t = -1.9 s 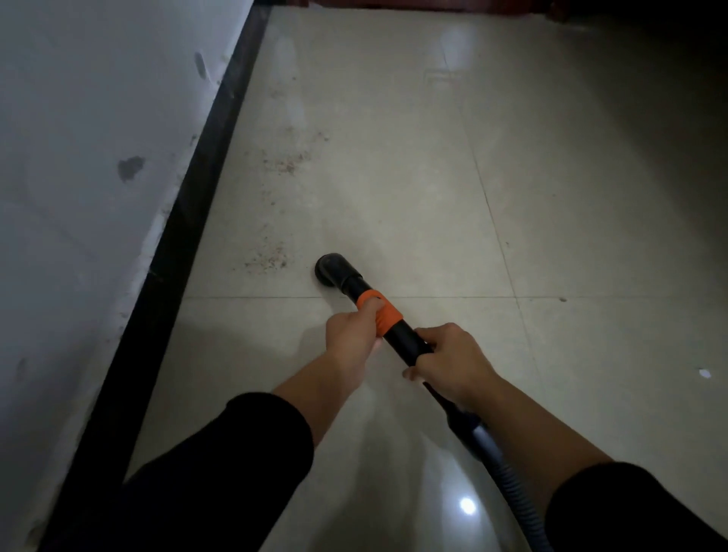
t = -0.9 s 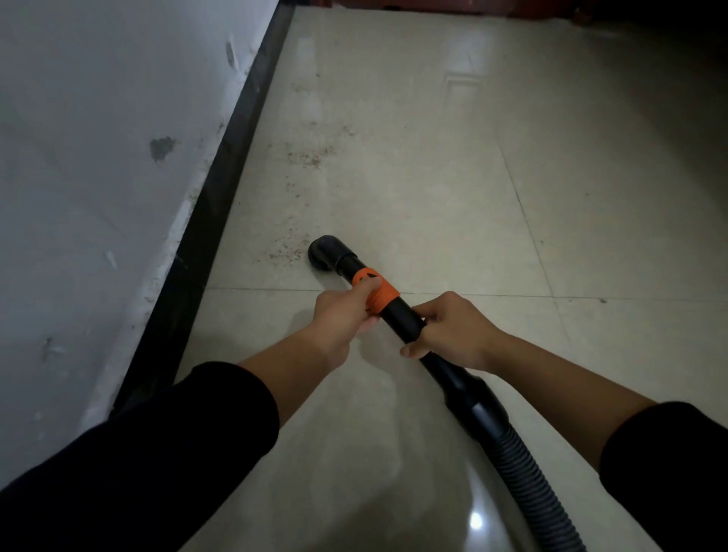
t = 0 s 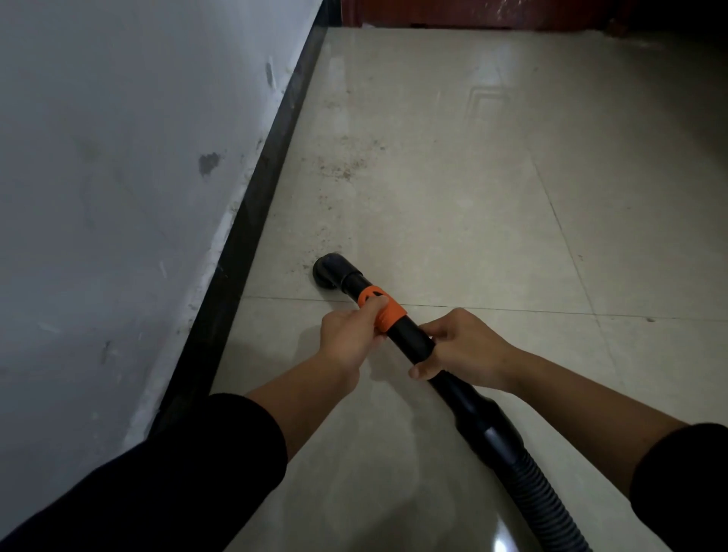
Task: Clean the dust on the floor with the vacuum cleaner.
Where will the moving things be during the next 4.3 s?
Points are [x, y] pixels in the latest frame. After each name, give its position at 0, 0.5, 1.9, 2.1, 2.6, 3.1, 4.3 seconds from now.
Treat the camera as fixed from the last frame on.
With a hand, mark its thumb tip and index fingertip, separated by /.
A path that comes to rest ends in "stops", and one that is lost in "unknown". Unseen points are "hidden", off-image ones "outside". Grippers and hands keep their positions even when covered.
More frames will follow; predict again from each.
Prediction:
black vacuum wand with orange collar and hose: [409, 338] [390, 343] [329, 337] [327, 332] [346, 324] [367, 319] [411, 294]
left hand: [385, 299]/[381, 314] [362, 305]/[355, 320] [300, 302]/[297, 312] [298, 294]/[294, 304] [316, 288]/[313, 298] [339, 280]/[333, 287] [392, 256]/[389, 268]
right hand: [413, 372]/[414, 361] [394, 377]/[394, 364] [334, 372]/[329, 356] [330, 364]/[329, 349] [348, 354]/[345, 337] [366, 350]/[367, 333] [410, 323]/[408, 308]

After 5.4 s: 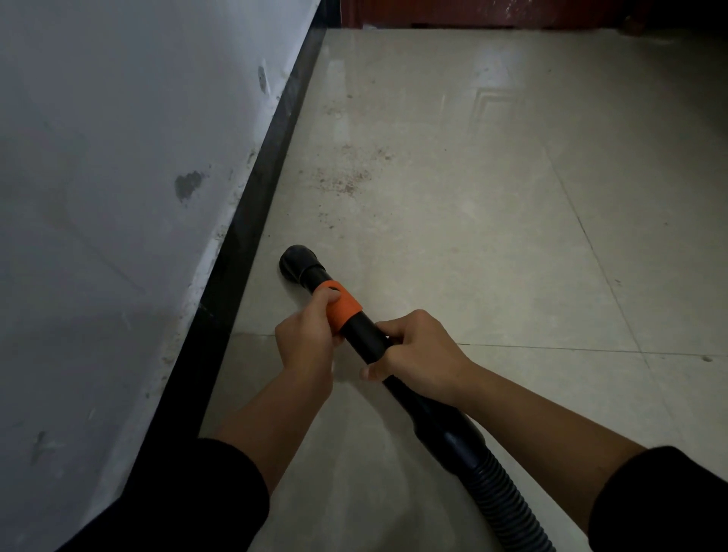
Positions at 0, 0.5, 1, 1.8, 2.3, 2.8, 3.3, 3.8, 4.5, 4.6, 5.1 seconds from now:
black vacuum wand with orange collar and hose: [365, 337] [333, 336] [324, 318] [335, 305] [376, 303] [392, 322] [415, 337] [463, 347] [509, 368] [524, 369] [541, 350]
left hand: [338, 291]/[334, 305] [305, 293]/[305, 310] [299, 279]/[299, 292] [312, 269]/[314, 278] [352, 266]/[351, 272] [365, 282]/[363, 287] [385, 294]/[383, 300] [431, 301]/[430, 306] [477, 315]/[473, 323] [491, 315]/[486, 324] [520, 299]/[510, 313]
right hand: [365, 375]/[367, 362] [338, 370]/[338, 359] [326, 349]/[326, 338] [339, 330]/[337, 318] [376, 333]/[378, 318] [387, 356]/[390, 338] [413, 375]/[415, 356] [458, 386]/[467, 367] [507, 408]/[511, 387] [521, 410]/[523, 386] [537, 385]/[532, 363]

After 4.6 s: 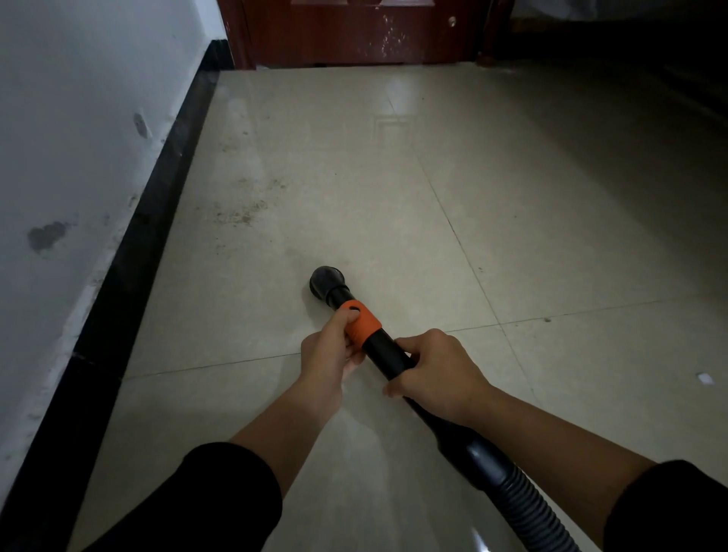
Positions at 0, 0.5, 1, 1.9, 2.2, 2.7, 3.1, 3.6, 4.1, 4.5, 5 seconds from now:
black vacuum wand with orange collar and hose: [387, 354] [403, 335] [369, 319] [375, 298] [354, 285] [328, 278] [326, 287] [327, 311] [313, 299] [297, 290] [276, 282]
left hand: [358, 313]/[355, 322] [382, 296]/[378, 308] [345, 290]/[339, 303] [351, 272]/[347, 279] [334, 256]/[329, 268] [306, 247]/[303, 260] [302, 259]/[299, 271] [298, 280]/[295, 289] [286, 267]/[286, 280] [270, 257]/[272, 271] [251, 252]/[249, 263]
right hand: [384, 389]/[386, 369] [401, 366]/[397, 348] [364, 351]/[360, 329] [374, 325]/[372, 311] [357, 314]/[367, 295] [327, 304]/[336, 285] [328, 313]/[337, 297] [329, 338]/[337, 319] [313, 328]/[321, 308] [296, 316]/[304, 298] [276, 307]/[284, 290]

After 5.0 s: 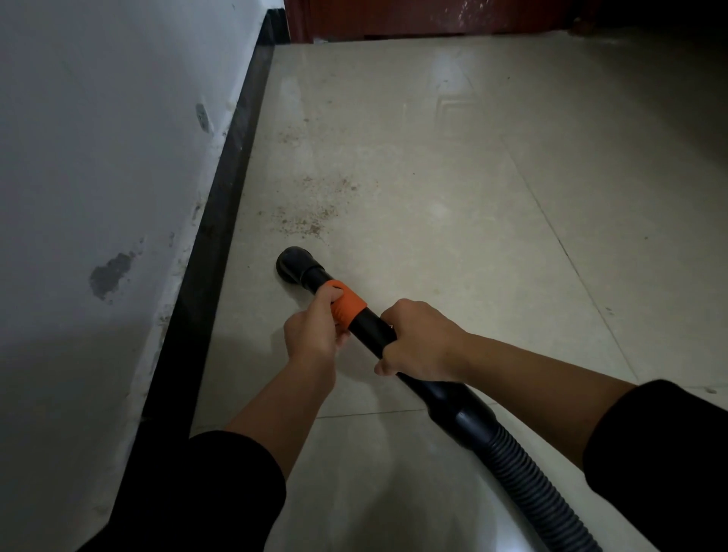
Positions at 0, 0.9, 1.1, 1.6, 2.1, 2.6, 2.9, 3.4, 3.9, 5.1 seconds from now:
black vacuum wand with orange collar and hose: [373, 331] [327, 324] [322, 331] [317, 354] [361, 363] [421, 361] [445, 362] [446, 313] [418, 302] [401, 288]
left hand: [341, 290]/[340, 305] [294, 287]/[299, 304] [287, 293]/[293, 310] [280, 318]/[288, 327] [320, 324]/[324, 331] [378, 321]/[385, 332] [400, 322]/[410, 342] [413, 271]/[408, 283] [389, 265]/[384, 281] [367, 249]/[371, 266]
right hand: [374, 366]/[385, 345] [332, 353]/[338, 336] [326, 358]/[332, 344] [328, 388]/[332, 369] [373, 401]/[373, 381] [433, 402]/[434, 378] [457, 404]/[455, 379] [454, 348]/[457, 333] [426, 332]/[428, 319] [409, 320]/[416, 299]

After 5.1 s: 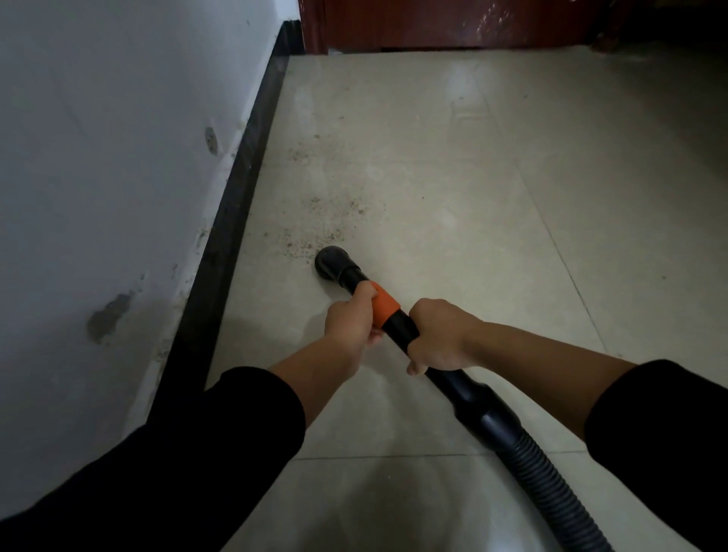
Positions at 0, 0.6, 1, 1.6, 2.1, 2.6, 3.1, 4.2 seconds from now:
black vacuum wand with orange collar and hose: [403, 331] [365, 329] [330, 326] [304, 324] [326, 320] [396, 324] [465, 338] [451, 296]
left hand: [369, 287]/[373, 305] [335, 288]/[335, 302] [302, 289]/[309, 304] [275, 291]/[282, 302] [298, 284]/[304, 299] [363, 284]/[369, 300] [430, 291]/[437, 310] [427, 255]/[428, 272]
right hand: [409, 366]/[416, 346] [370, 360]/[376, 340] [334, 359]/[343, 336] [312, 352]/[316, 335] [331, 349]/[338, 328] [401, 355]/[408, 336] [474, 380]/[482, 353] [450, 320]/[456, 309]

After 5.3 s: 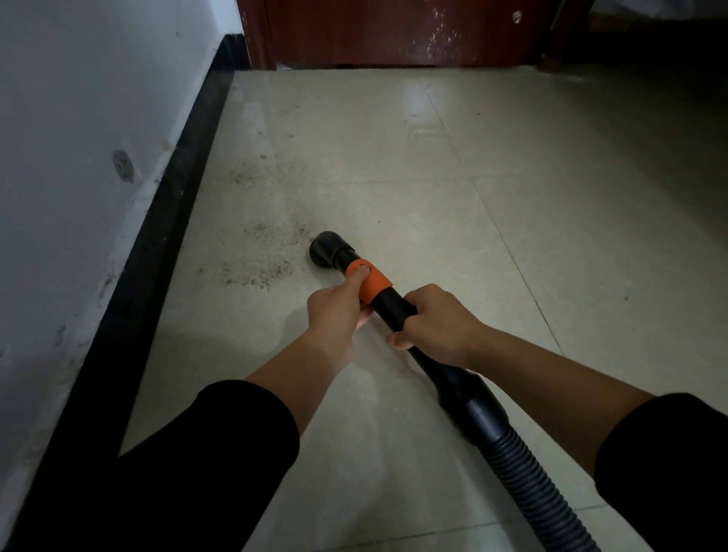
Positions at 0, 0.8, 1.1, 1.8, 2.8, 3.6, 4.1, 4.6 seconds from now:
black vacuum wand with orange collar and hose: [394, 308] [361, 320] [344, 326] [311, 333] [250, 341] [220, 340] [263, 332] [303, 324]
left hand: [369, 270]/[367, 287] [332, 279]/[332, 297] [314, 285]/[313, 301] [282, 293]/[280, 309] [219, 299]/[215, 320] [195, 304]/[190, 332] [236, 295]/[246, 311] [275, 286]/[281, 302]
right hand: [391, 339]/[404, 328] [357, 352]/[371, 344] [338, 359]/[355, 349] [304, 367]/[318, 359] [243, 375]/[254, 362] [222, 367]/[228, 351] [263, 361]/[269, 346] [305, 353]/[312, 339]

